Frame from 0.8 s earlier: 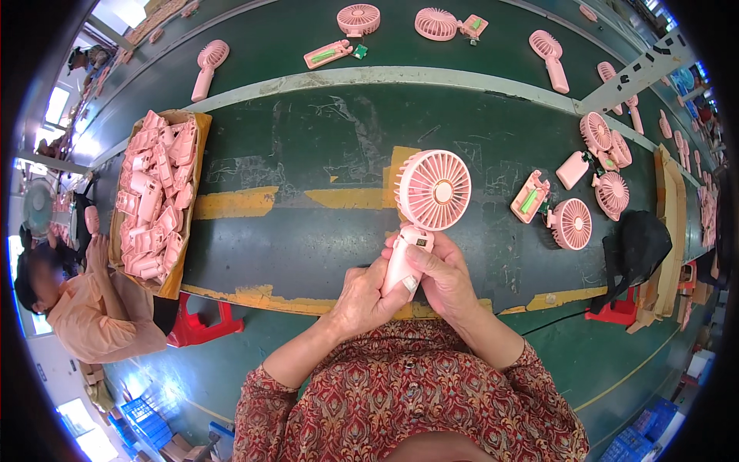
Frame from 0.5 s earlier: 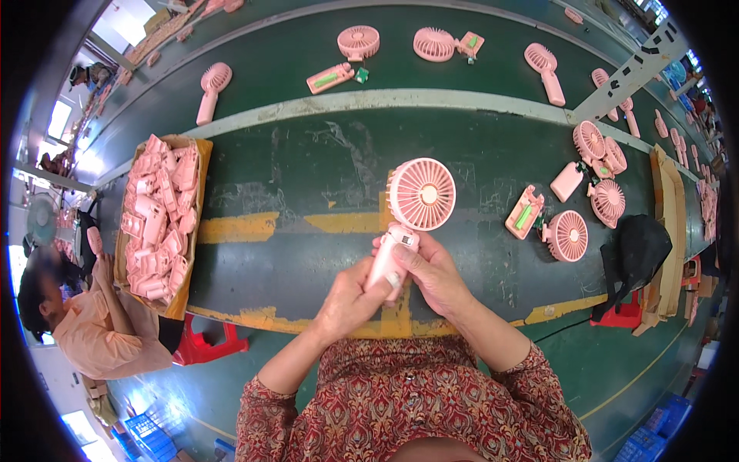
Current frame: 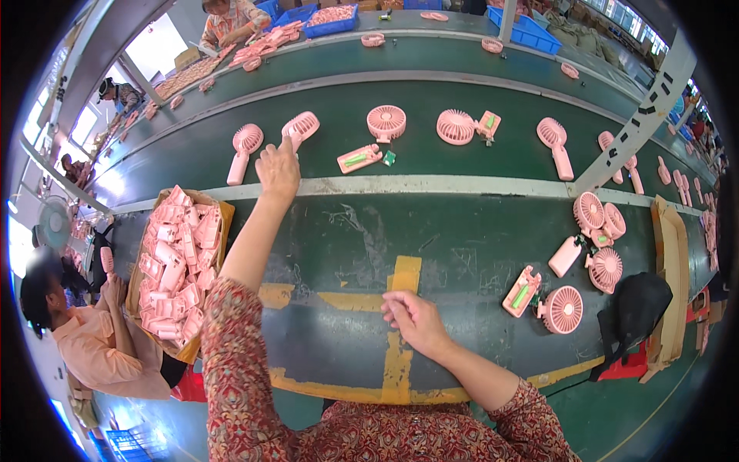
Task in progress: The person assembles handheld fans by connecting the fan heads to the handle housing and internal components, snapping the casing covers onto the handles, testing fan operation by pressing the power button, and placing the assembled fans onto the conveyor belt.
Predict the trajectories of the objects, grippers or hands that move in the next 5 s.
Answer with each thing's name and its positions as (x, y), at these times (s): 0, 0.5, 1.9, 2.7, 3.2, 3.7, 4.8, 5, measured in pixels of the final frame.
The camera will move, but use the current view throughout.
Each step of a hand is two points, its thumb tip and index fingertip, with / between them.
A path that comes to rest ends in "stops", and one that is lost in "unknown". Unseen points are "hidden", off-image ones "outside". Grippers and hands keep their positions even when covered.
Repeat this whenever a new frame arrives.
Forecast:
assembled pink handheld fan: (296, 134) (314, 150) stops
pink fan with open handle and green battery: (381, 132) (391, 134) (391, 343) (380, 368) (380, 356) (396, 332) stops
left hand: (294, 160)/(288, 143) (374, 164)/(371, 165) (385, 319)/(370, 290) (367, 352)/(377, 303) (374, 321)/(372, 301) (386, 339)/(375, 315) (387, 347)/(385, 340) (389, 344)/(388, 333)
right hand: (394, 305)/(387, 298) (396, 308)/(389, 301) (391, 382)/(389, 368) (423, 324)/(409, 338) (393, 360)/(387, 357) (404, 337)/(395, 343) (423, 323)/(401, 330) (422, 323)/(401, 330)

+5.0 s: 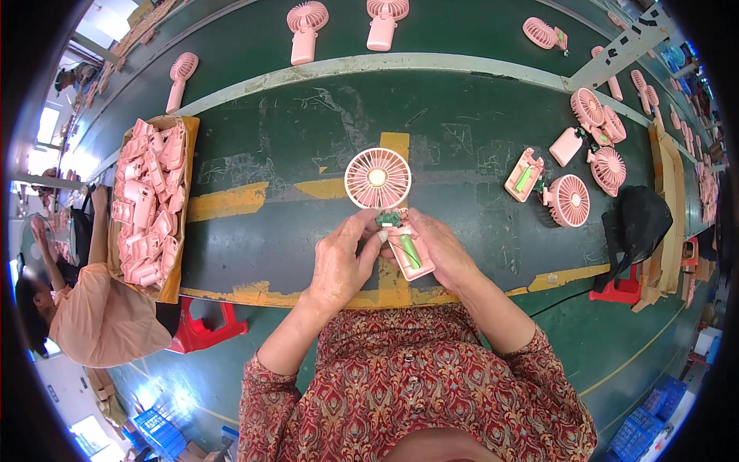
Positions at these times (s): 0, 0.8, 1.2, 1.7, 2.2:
left hand: (379, 236)/(376, 222) (381, 238)/(379, 234) (381, 236)/(379, 233) (383, 236)/(384, 226) (384, 250)/(395, 227)
right hand: (414, 208)/(390, 220) (411, 213)/(391, 220) (410, 215)/(389, 221) (409, 217)/(390, 223) (398, 238)/(387, 225)

